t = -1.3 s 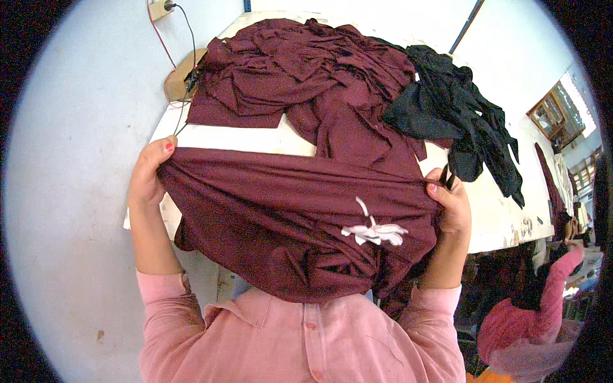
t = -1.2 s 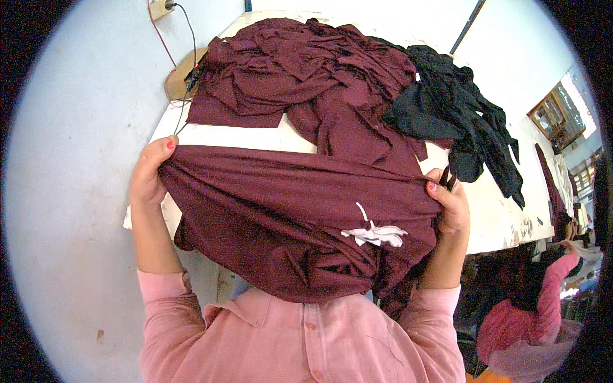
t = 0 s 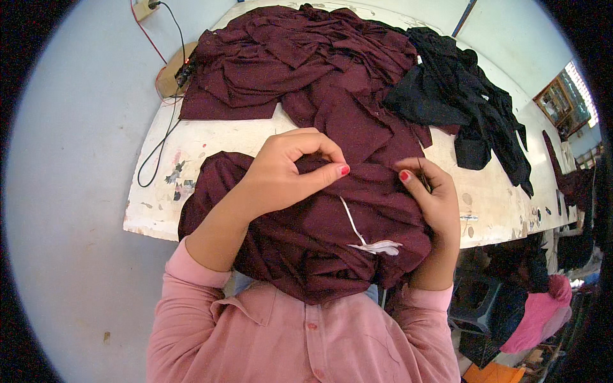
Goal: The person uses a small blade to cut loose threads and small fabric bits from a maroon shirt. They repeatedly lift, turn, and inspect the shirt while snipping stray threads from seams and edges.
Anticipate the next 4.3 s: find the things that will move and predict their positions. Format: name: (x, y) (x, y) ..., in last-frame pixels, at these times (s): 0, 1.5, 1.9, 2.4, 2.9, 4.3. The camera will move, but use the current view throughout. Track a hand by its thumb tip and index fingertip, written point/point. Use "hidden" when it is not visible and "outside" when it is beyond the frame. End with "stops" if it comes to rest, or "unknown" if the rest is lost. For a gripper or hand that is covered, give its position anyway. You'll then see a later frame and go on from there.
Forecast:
maroon shirt with white flower print: (316, 228) (296, 227) (297, 224) (296, 223) (294, 223) (312, 213)
small black and yellow thread snips: (424, 180) (335, 151) (329, 149) (327, 147) (323, 146) (439, 165)
left hand: (343, 173)/(337, 164) (313, 119)/(310, 124) (315, 116)/(314, 122) (314, 117)/(313, 120) (313, 115)/(311, 120) (247, 127)/(246, 117)
right hand: (401, 177)/(401, 166) (346, 156)/(340, 134) (340, 156)/(334, 142) (338, 153)/(332, 140) (334, 153)/(332, 140) (424, 174)/(437, 153)

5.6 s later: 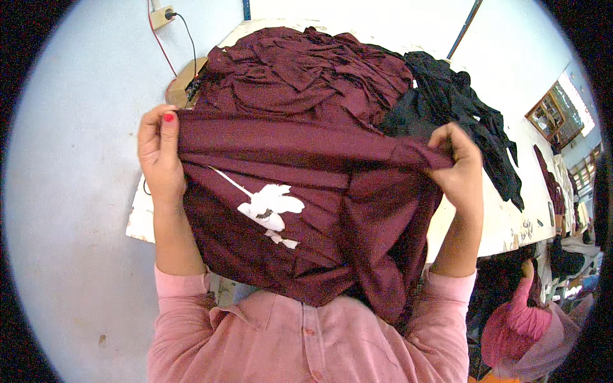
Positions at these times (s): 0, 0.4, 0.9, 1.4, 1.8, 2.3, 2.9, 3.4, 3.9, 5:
maroon shirt with white flower print: (311, 206) (310, 218) (310, 226) (311, 219) (337, 227) (315, 195) (305, 208) (301, 209) (343, 230) (311, 207)
small black and yellow thread snips: hidden hidden (423, 216) (382, 224) (483, 211) (471, 161) (407, 206) (401, 172) hidden hidden
left hand: (168, 114)/(173, 108) (196, 136)/(193, 135) (189, 166)/(187, 147) (272, 147)/(283, 125) (286, 189)/(291, 167) (228, 90)/(239, 86) (234, 112)/(243, 107) (233, 132)/(237, 130) (297, 213)/(310, 173) (266, 188)/(263, 170)
right hand: (422, 168)/(433, 147) (403, 187)/(409, 170) (408, 211)/(417, 206) (361, 234)/(380, 195) (466, 196)/(467, 187) (455, 145)/(452, 145) (385, 211)/(389, 196) (375, 163)/(383, 155) (508, 208)/(505, 186) (365, 155)/(377, 162)

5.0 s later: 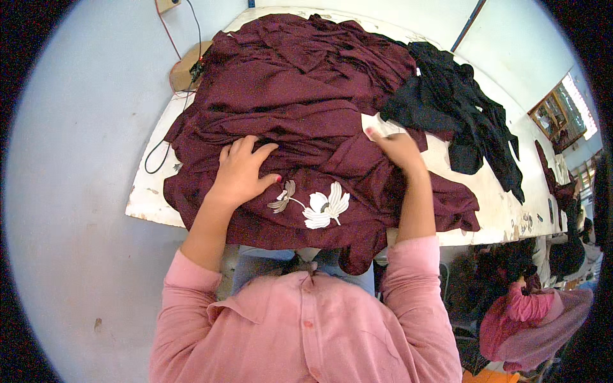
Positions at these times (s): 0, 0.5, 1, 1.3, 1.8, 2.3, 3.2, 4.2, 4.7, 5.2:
maroon shirt with white flower print: (316, 187) (320, 178) (313, 194) (314, 194) (315, 198) (317, 195) (315, 191) (336, 202) (341, 195) (356, 199)
small black and yellow thread snips: hidden (504, 193) (382, 183) (419, 197) (433, 212) (432, 208) (364, 194) (433, 215) (416, 208) (424, 194)
left hand: (272, 167)/(269, 148) (232, 160)/(222, 146) (256, 176)/(248, 147) (248, 177)/(243, 158) (304, 184)/(297, 170) (309, 159)/(312, 145) (315, 157)/(310, 136) (353, 162)/(347, 137) (365, 151)/(360, 145) (380, 185)/(377, 164)
right hand: (370, 137)/(381, 145) (497, 180)/(495, 176) (374, 181)/(379, 161) (399, 190)/(410, 187) (410, 207)/(420, 204) (419, 204)/(424, 198) (335, 186)/(340, 182) (397, 215)/(427, 186) (397, 202)/(399, 198) (410, 188)/(405, 185)

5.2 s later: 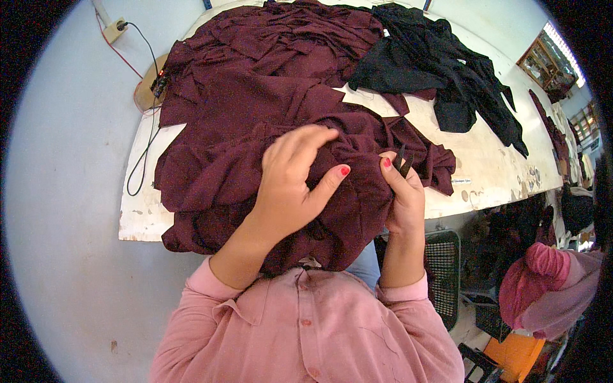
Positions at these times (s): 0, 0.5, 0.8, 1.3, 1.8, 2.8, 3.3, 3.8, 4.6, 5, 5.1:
maroon shirt with white flower print: (321, 182) (316, 185) (310, 186) (311, 193) (313, 196) (297, 196) (295, 180) (307, 184) (305, 178) (301, 178) (296, 179)
small black and yellow thread snips: (402, 163) (371, 207) (364, 199) (370, 185) (365, 185) (338, 185) (389, 169) (457, 150) (400, 160) (405, 176) (417, 161)
left hand: (341, 162)/(332, 139) (331, 160)/(330, 137) (330, 164)/(332, 137) (343, 179)/(345, 177) (331, 172)/(331, 174) (324, 171)/(321, 175) (246, 146)/(243, 130) (220, 192)/(213, 169) (184, 167)/(181, 162) (201, 180)/(192, 184) (189, 176)/(180, 180)
right hand: (383, 159)/(378, 156) (351, 189)/(356, 169) (346, 184)/(346, 174) (357, 170)/(359, 168) (374, 198)/(366, 163) (351, 192)/(341, 172) (369, 187)/(379, 147) (433, 144)/(441, 129) (383, 155)/(392, 151) (398, 177)/(401, 164) (397, 157)/(403, 139)

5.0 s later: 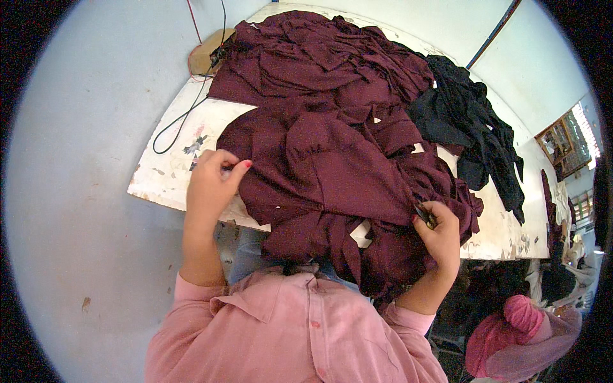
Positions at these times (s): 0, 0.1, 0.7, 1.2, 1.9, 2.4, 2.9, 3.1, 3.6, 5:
maroon shirt with white flower print: (347, 191) (347, 191) (339, 188) (330, 190) (334, 189) (326, 186) (332, 180) (335, 176) (321, 185) (361, 183)
small black and yellow thread snips: (425, 214) (441, 205) (360, 189) (341, 183) (385, 200) (347, 160) (404, 151) (411, 154) (358, 144) (457, 188)
left hand: (246, 163)/(234, 163) (236, 154)/(224, 155) (305, 159)/(305, 146) (299, 169)/(306, 154) (282, 175)/(292, 138) (272, 162)/(275, 145) (259, 152)/(268, 139) (251, 159)/(272, 131) (269, 147)/(257, 121) (311, 124)/(312, 108)
right hand: (420, 213)/(425, 204) (426, 196)/(435, 184) (334, 190)/(348, 169) (337, 194)/(346, 160) (363, 181)/(377, 162) (318, 164)/(317, 156) (392, 136)/(391, 137) (393, 140)/(392, 138) (338, 140)/(333, 144) (444, 190)/(436, 175)

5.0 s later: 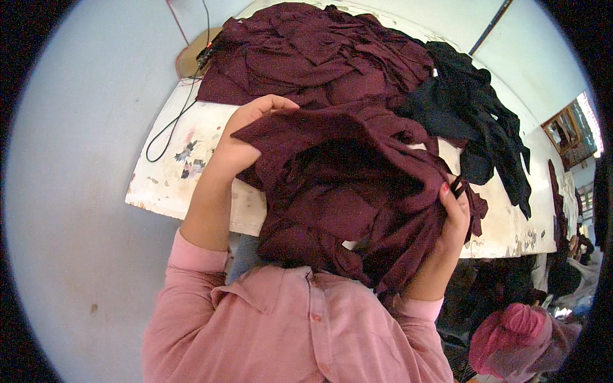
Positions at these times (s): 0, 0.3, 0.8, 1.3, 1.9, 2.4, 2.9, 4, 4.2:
maroon shirt with white flower print: (350, 187) (388, 186) (396, 219) (402, 318) hidden hidden hidden hidden hidden
small black and yellow thread snips: (457, 188) (476, 177) hidden hidden hidden (412, 17) (392, 116) hidden hidden
maroon shirt with white flower print: hidden hidden hidden hidden (355, 44) (366, 29) (346, 109) (356, 110) (406, 101)
left hand: (295, 125)/(296, 108) (374, 183)/(369, 101) (392, 304)/(418, 265) (339, 184)/(349, 160) (336, 186)/(341, 173) (322, 149)/(326, 142) (304, 149)/(314, 150) (300, 186)/(321, 173) (303, 176)/(321, 163)
right hand: (442, 190)/(434, 173) (460, 174)/(455, 152) (411, 262)/(436, 241) (408, 342)/(421, 341) (379, 60)/(391, 53) (394, 15)/(387, 15) (371, 117)/(372, 107) (421, 37)/(421, 35) (538, 112)/(532, 95)

